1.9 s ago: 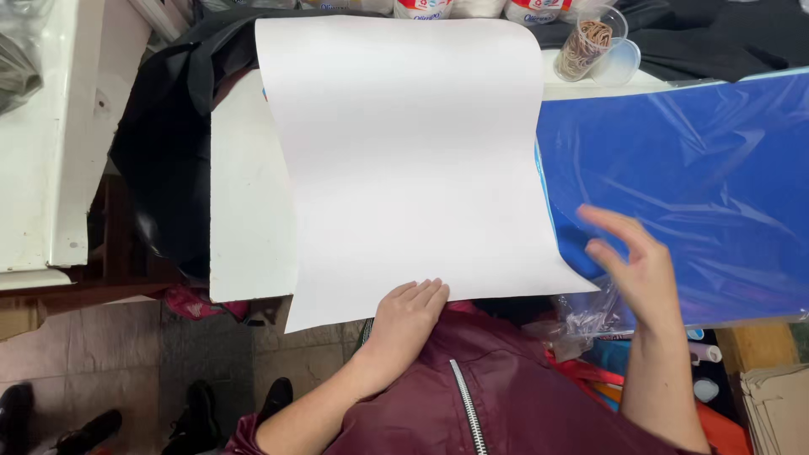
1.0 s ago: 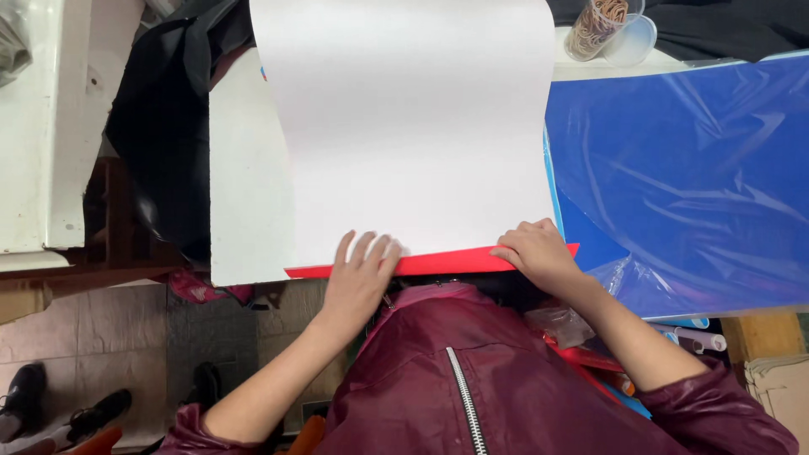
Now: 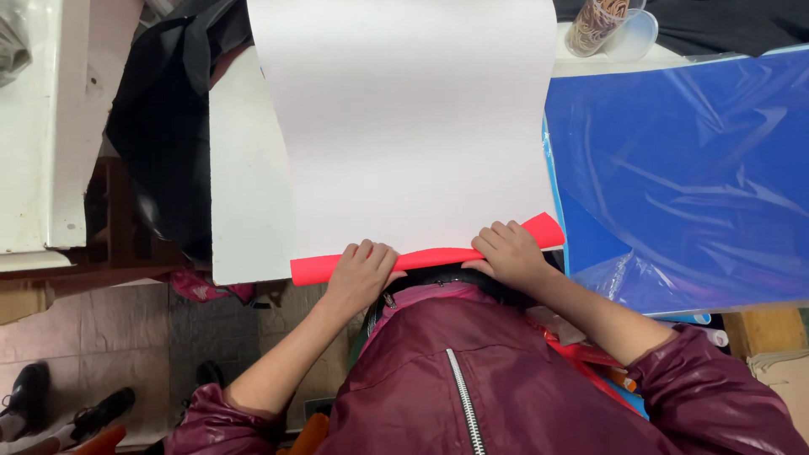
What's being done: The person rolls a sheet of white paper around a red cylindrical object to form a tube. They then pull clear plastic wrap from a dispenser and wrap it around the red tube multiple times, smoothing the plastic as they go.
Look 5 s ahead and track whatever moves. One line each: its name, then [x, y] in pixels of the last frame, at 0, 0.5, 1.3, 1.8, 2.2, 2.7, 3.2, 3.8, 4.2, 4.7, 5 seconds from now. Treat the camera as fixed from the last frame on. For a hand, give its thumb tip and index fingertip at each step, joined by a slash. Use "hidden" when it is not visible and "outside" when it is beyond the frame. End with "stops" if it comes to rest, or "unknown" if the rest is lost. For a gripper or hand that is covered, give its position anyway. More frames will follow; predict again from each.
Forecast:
red and white paper sheet: [415, 133] [416, 131] [415, 128] [416, 130] [416, 127] [415, 125] [417, 120] [412, 114] [411, 112] [409, 107] [409, 102]
left hand: [403, 271]/[386, 256] [397, 264]/[394, 250] [392, 254]/[370, 245] [435, 262]/[419, 237] [458, 255]/[440, 235] [392, 251]/[381, 233] [408, 244]/[394, 219] [434, 233]/[415, 212] [428, 225]/[418, 210] [438, 210]/[413, 203] [434, 217]/[421, 193]
right hand: [462, 264]/[479, 248] [462, 265]/[487, 245] [496, 226]/[515, 230] [499, 221]/[511, 228] [463, 254]/[470, 227] [463, 239]/[473, 226] [465, 216]/[480, 213] [452, 229]/[463, 205] [450, 220]/[462, 203] [441, 219]/[452, 188] [447, 207]/[455, 189]

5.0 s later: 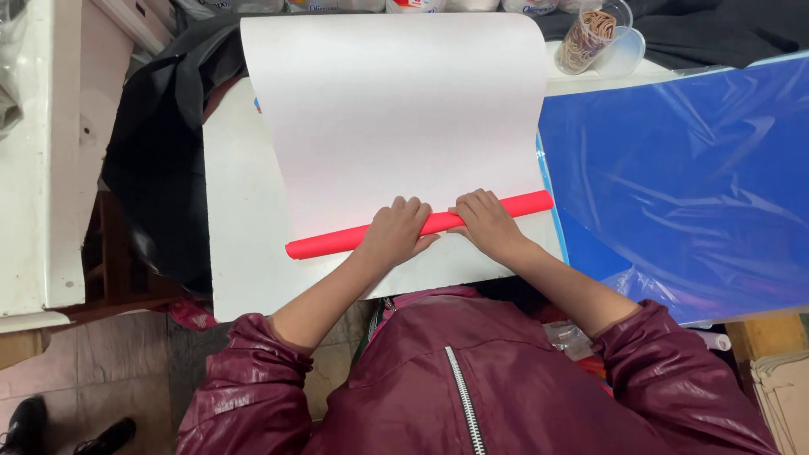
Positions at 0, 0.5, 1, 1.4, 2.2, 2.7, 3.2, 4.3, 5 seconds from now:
red and white paper sheet: [404, 126] [403, 123] [405, 118] [404, 118] [420, 115] [407, 120] [402, 133] [415, 171] [417, 190]
left hand: [434, 240]/[420, 216] [437, 225]/[418, 204] [426, 214]/[414, 201] [425, 211]/[414, 198] [410, 202]/[413, 194] [426, 222]/[417, 210] [417, 227]/[417, 210] [417, 220]/[414, 206] [411, 221]/[411, 207]
right hand: [447, 229]/[454, 210] [445, 191]/[458, 198] [441, 208]/[451, 187] [437, 200]/[456, 189] [451, 207]/[456, 198] [455, 207]/[456, 189] [453, 208]/[451, 182] [459, 210]/[465, 205] [463, 213]/[465, 206]

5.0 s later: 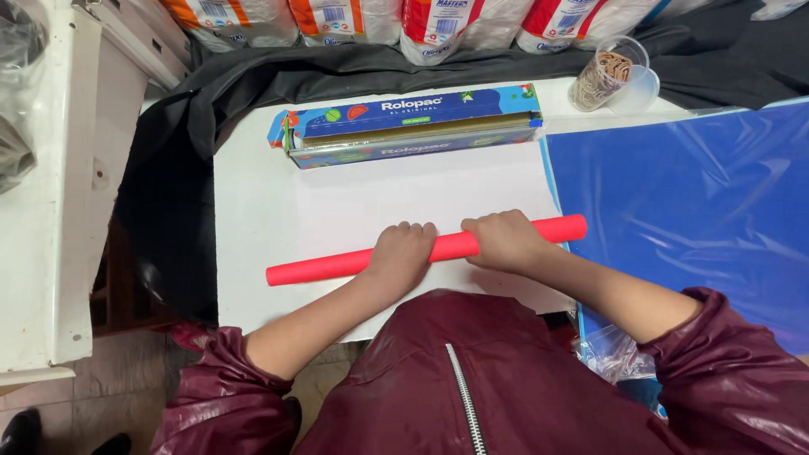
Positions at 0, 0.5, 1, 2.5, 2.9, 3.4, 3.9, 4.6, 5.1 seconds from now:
red and white paper sheet: [427, 227] [425, 233] [423, 233] [435, 227] [441, 224] [437, 225] [443, 229] [449, 235] [443, 230]
left hand: [421, 259]/[421, 245] [412, 244]/[415, 239] [406, 238]/[413, 230] [416, 220]/[421, 219] [425, 232]/[421, 219] [422, 229]/[422, 215] [430, 246]/[426, 218] [429, 259]/[424, 244] [417, 247]/[413, 237]
right hand: [473, 252]/[476, 244] [471, 252]/[476, 246] [468, 248]/[469, 232] [473, 241]/[476, 229] [468, 237]/[479, 212] [461, 245]/[478, 230] [465, 260]/[470, 229] [482, 231]/[472, 215] [512, 219]/[509, 176]

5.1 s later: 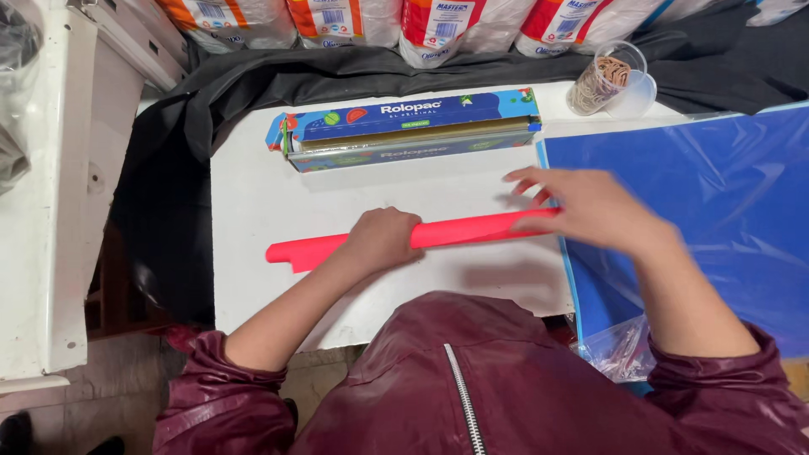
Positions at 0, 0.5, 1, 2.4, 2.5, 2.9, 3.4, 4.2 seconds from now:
red and white paper sheet: [442, 233] [455, 236] [533, 174] [488, 231] [493, 235] [447, 238] [444, 235] [432, 239]
left hand: [417, 250]/[412, 240] [425, 260]/[418, 253] [476, 225]/[474, 218] [310, 194]/[355, 195] [383, 224]/[383, 200] [403, 256]/[412, 232] [413, 246]/[422, 234] [419, 251]/[419, 232]
right hand: [512, 223]/[510, 179] [643, 145]/[569, 143] [616, 149]/[647, 43] [464, 234]/[465, 230] [458, 242]/[458, 236] [482, 234]/[487, 226] [532, 216]/[542, 211] [533, 139]/[529, 121]

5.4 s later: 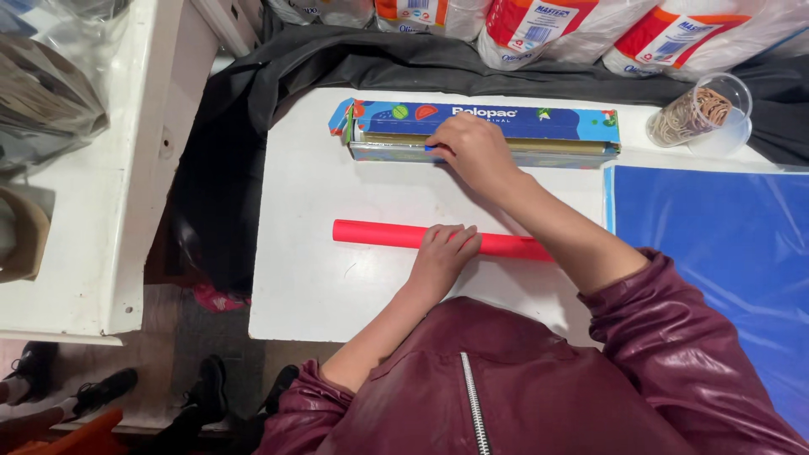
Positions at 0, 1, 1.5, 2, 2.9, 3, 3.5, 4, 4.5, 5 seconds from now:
red and white paper sheet: [461, 241] [470, 239] [473, 241] [473, 241] [476, 227] [481, 220] [600, 178] [635, 112] [618, 117] [633, 108]
small blue slide cutter: [432, 152] [355, 143] stops
left hand: [475, 247]/[478, 238] [472, 242]/[475, 238] [478, 250]/[475, 238] [463, 236]/[473, 236] [477, 227]/[477, 222] [487, 229]/[483, 215] [382, 156]/[373, 142] [373, 142]/[358, 142] [369, 138]/[364, 148] [366, 131]/[364, 134]
right hand: [431, 150]/[430, 144] [425, 172]/[421, 155] [629, 153]/[624, 146] [606, 145]/[613, 153] [628, 130]/[634, 144] [552, 175]/[553, 164] [592, 209]/[607, 206] [621, 144]/[645, 138] [605, 150]/[632, 146] [614, 143]/[641, 131]

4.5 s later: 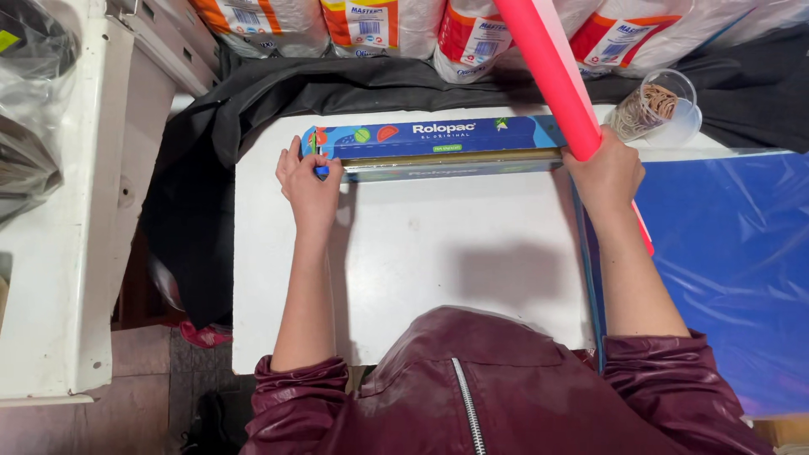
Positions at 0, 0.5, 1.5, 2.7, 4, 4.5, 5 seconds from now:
red and white paper sheet: [575, 120] [588, 111] [570, 145] [566, 124] [656, 87] [702, 76] [751, 114]
clear plastic wrap: [453, 163] [452, 161] [452, 165] [446, 157] [453, 125] [464, 104] [476, 116]
left hand: [337, 163]/[333, 173] [332, 157]/[331, 160] [333, 154]/[333, 159] [332, 155]/[332, 157] [309, 109]/[313, 121] [293, 69]/[298, 80] [266, 97]/[272, 109]
right hand: [568, 153]/[592, 146] [575, 146]/[598, 132] [582, 157]/[584, 148] [571, 152]/[585, 134] [608, 90]/[634, 91] [659, 50]/[695, 51] [761, 48]/[782, 46]

